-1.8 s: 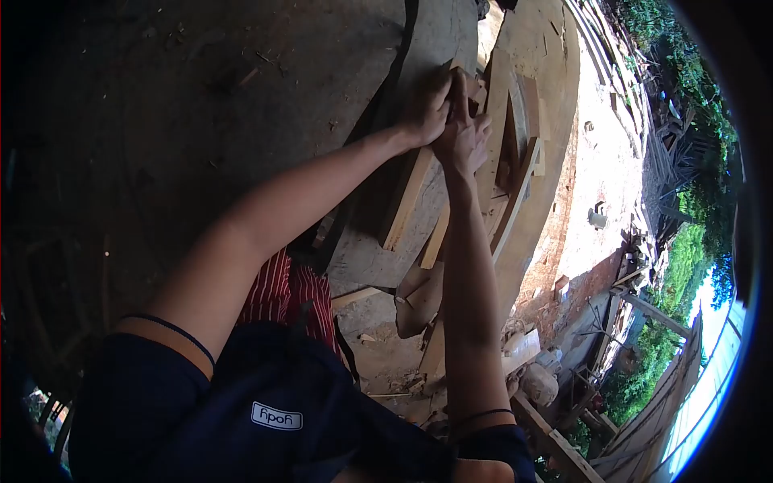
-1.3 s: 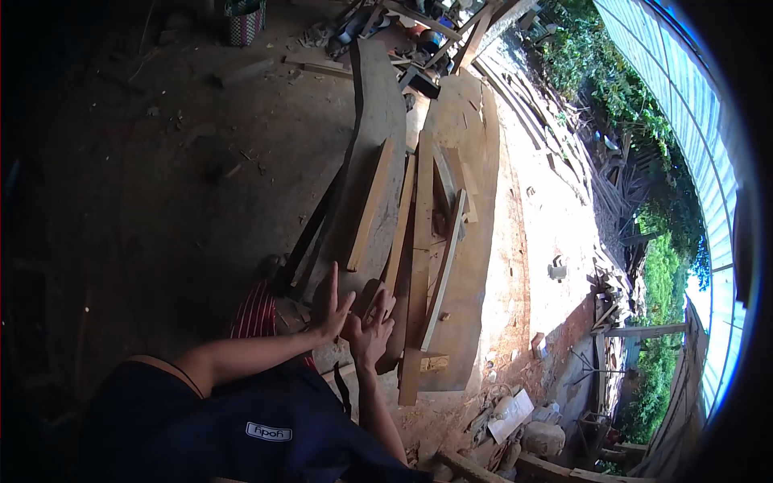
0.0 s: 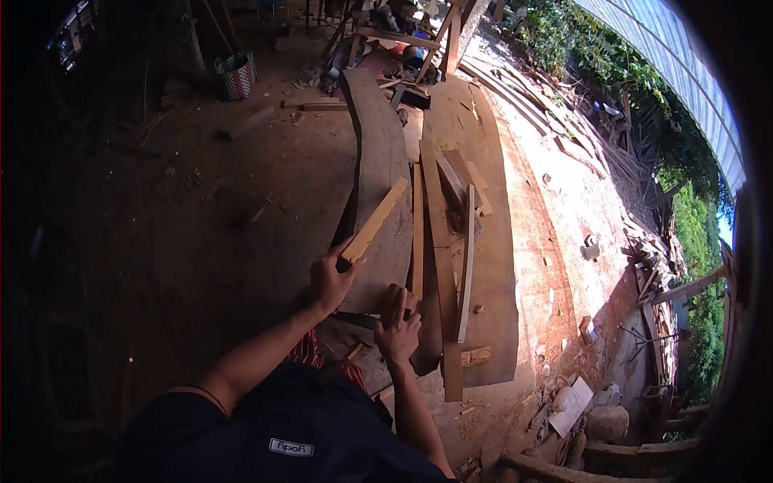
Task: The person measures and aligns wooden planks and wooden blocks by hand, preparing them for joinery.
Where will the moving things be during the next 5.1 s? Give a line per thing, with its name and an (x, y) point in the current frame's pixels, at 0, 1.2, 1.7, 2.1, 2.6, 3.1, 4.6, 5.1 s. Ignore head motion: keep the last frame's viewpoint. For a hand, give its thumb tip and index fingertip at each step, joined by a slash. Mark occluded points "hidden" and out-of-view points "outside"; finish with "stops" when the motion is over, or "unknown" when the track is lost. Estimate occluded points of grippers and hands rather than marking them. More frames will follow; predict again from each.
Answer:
small brown wooden hand plane: (400, 304) (398, 306) (397, 303) (397, 303) (398, 303) (398, 304) (399, 304) (382, 269)
short wide wooden plank: (373, 223) (378, 248) (379, 248) (378, 251) (375, 246) (369, 245) (391, 234) (389, 239)
left hand: (362, 261)/(349, 240) (356, 279)/(357, 280) (340, 270)/(365, 282) (339, 272)/(361, 284) (334, 274)/(354, 283) (331, 274)/(351, 282) (380, 272)/(366, 277) (397, 295)/(400, 288)
right hand: (380, 326)/(406, 290) (378, 325)/(407, 290) (380, 325)/(408, 290) (378, 326)/(407, 291) (378, 327)/(407, 290) (378, 327)/(408, 291) (379, 327)/(408, 291) (375, 298)/(392, 272)

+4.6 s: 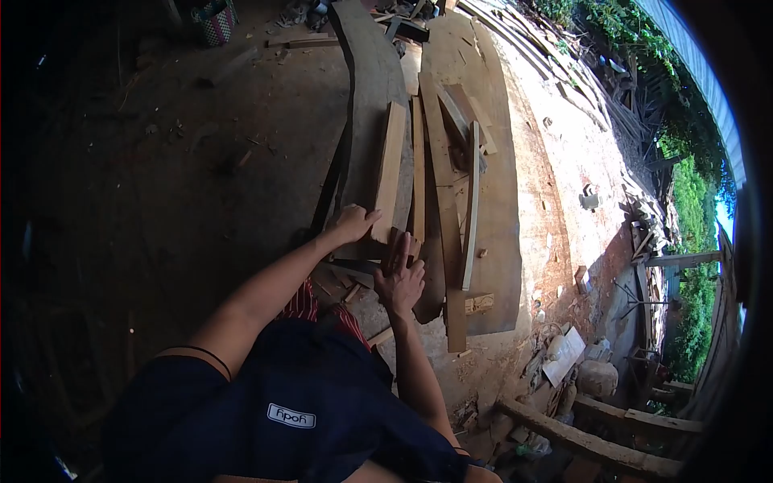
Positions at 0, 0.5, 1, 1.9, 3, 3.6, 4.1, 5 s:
small brown wooden hand plane: (401, 249) (382, 212) (396, 145) (395, 164) (382, 187) (392, 99) (382, 184) (398, 106)
short wide wooden plank: (389, 171) (387, 176) (387, 176) (377, 201) (377, 152) stops
left hand: (379, 213)/(364, 219) (401, 241)/(403, 233) (409, 162)/(420, 164) (367, 180)/(348, 156) (368, 189)/(355, 177) (383, 105)/(372, 91) (371, 194)/(365, 173) (386, 113)/(380, 102)
right hand: (380, 274)/(410, 235) (375, 244)/(393, 214) (388, 173)/(406, 149) (383, 177)/(412, 147) (369, 202)/(394, 171) (378, 110)/(398, 86) (368, 200)/(388, 168) (382, 118)/(398, 93)

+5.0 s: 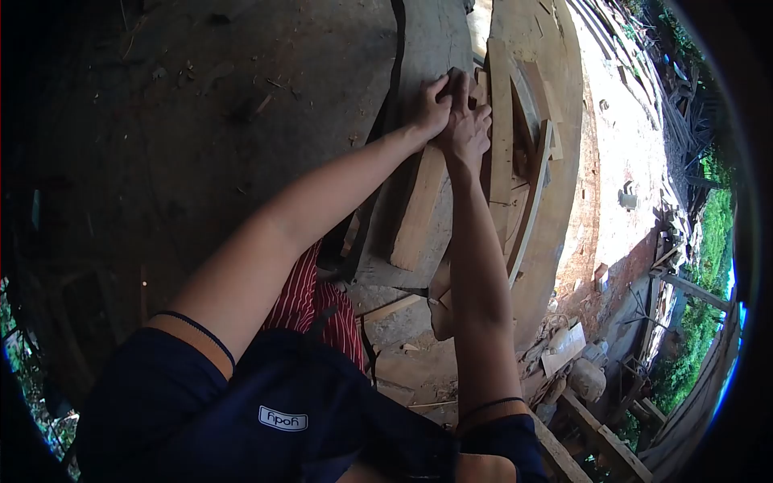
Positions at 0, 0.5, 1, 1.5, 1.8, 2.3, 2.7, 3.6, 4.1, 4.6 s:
small brown wooden hand plane: (465, 94) (424, 223) (465, 78) (427, 211) (459, 106) (447, 161) (441, 202) (422, 221) (451, 113) (445, 137)
left hand: (447, 100)/(440, 80) (411, 237)/(407, 205) (451, 83)/(447, 67) (416, 221)/(410, 185) (445, 113)/(440, 87) (429, 170)/(431, 140) (424, 214)/(426, 180) (401, 229)/(403, 198) (433, 122)/(430, 98) (423, 145)/(424, 119)
right hand: (442, 108)/(468, 78) (404, 243)/(432, 205) (444, 94)/(467, 65) (404, 230)/(435, 193) (434, 129)/(462, 91) (423, 180)/(453, 147) (419, 221)/(445, 184) (403, 238)/(425, 200) (429, 133)/(450, 94) (428, 154)/(444, 117)

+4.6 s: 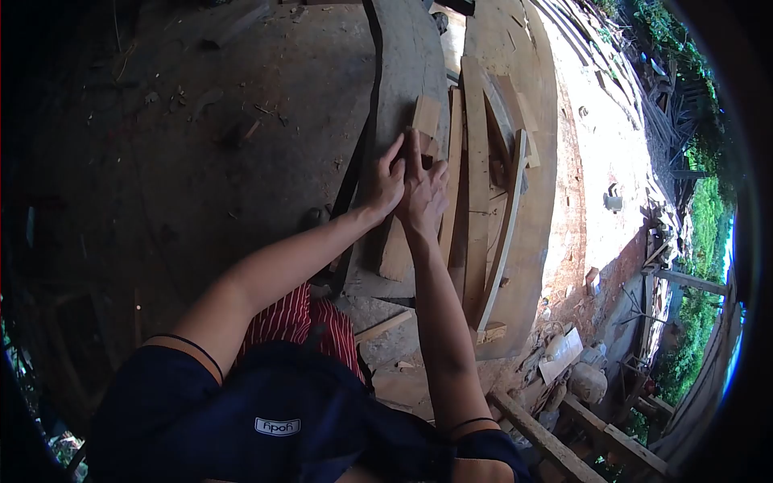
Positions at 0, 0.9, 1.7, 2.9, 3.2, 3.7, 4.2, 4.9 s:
small brown wooden hand plane: (420, 152) (436, 104) (407, 243) (405, 265) (403, 268) (409, 261) (412, 268) (398, 246)
short wide wooden plank: (408, 193) (440, 78) (437, 117) (390, 276) (434, 274) (493, 220) stops
left hand: (401, 161)/(401, 137) (420, 116)/(418, 95) (425, 165)/(407, 138) (373, 327)/(364, 306) (422, 310)/(415, 300) (482, 234)/(477, 241) (453, 253)/(443, 219) (460, 248)/(456, 242)
right hand: (405, 169)/(419, 133) (416, 122)/(435, 89) (380, 261)/(412, 223) (382, 284)/(406, 250) (389, 270)/(399, 248) (388, 274)/(407, 250) (393, 284)/(412, 255) (386, 266)/(404, 244)

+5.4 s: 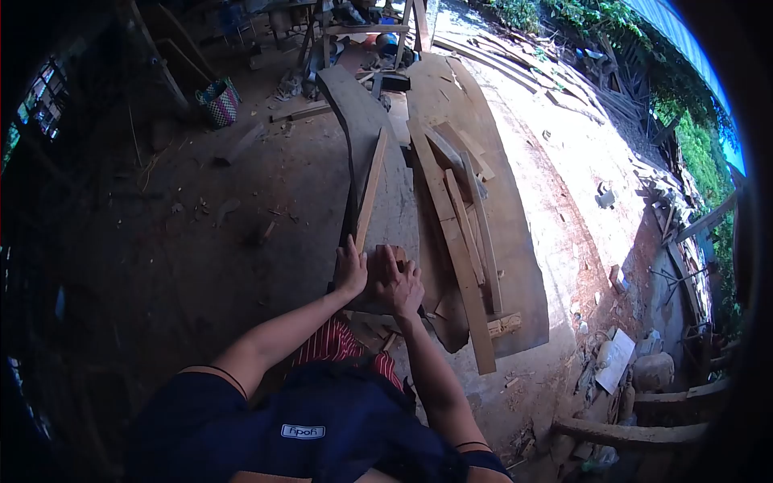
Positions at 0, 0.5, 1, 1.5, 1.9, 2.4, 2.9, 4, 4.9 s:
narrow light wooden plank: (370, 197) (373, 200) (369, 207) (370, 208) (370, 208) (370, 208) (370, 208) (370, 210) (379, 218)
left hand: (364, 256)/(347, 233) (372, 268)/(355, 247) (370, 268)/(357, 249) (366, 273)/(354, 251) (349, 401)/(372, 394) (358, 397)/(386, 402) (373, 406)/(387, 409) (364, 251)/(356, 241) (374, 263)/(365, 244)
right hand: (381, 284)/(388, 246) (378, 283)/(389, 247) (381, 284)/(390, 246) (383, 283)/(394, 245) (384, 284)/(394, 245) (384, 284)/(394, 245) (382, 283)/(393, 244) (382, 283)/(393, 245) (390, 282)/(405, 246)

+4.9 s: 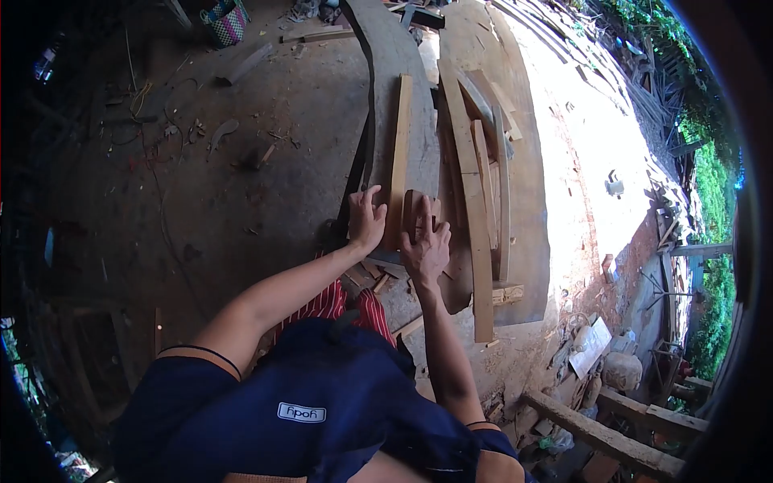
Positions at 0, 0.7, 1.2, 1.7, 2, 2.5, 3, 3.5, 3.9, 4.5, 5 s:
small brown wooden hand plane: (419, 214) (410, 183) (424, 186) (437, 218) (437, 225) (414, 209) (416, 157) (409, 168) (411, 147) (413, 142) (420, 120)
narrow light wooden plank: (400, 161) (404, 143) (406, 142) (419, 154) (412, 160) (413, 148) stops
left hand: (387, 208)/(380, 187) (425, 188)/(429, 176) (411, 182)/(405, 149) (421, 186)/(406, 158) (408, 185)/(397, 163) (431, 221)/(436, 205) (432, 183)/(440, 180) (426, 203)/(437, 197) (425, 185)/(436, 179) (434, 174)/(439, 175) (425, 125)/(397, 105)
right hand: (403, 233)/(426, 198) (395, 205)/(415, 186) (414, 203)/(444, 175) (428, 222)/(463, 200) (425, 233)/(460, 210) (399, 233)/(420, 205) (407, 189)/(420, 167) (407, 191)/(423, 169) (399, 160)/(415, 137) (412, 168)/(423, 148) (409, 137)/(420, 110)

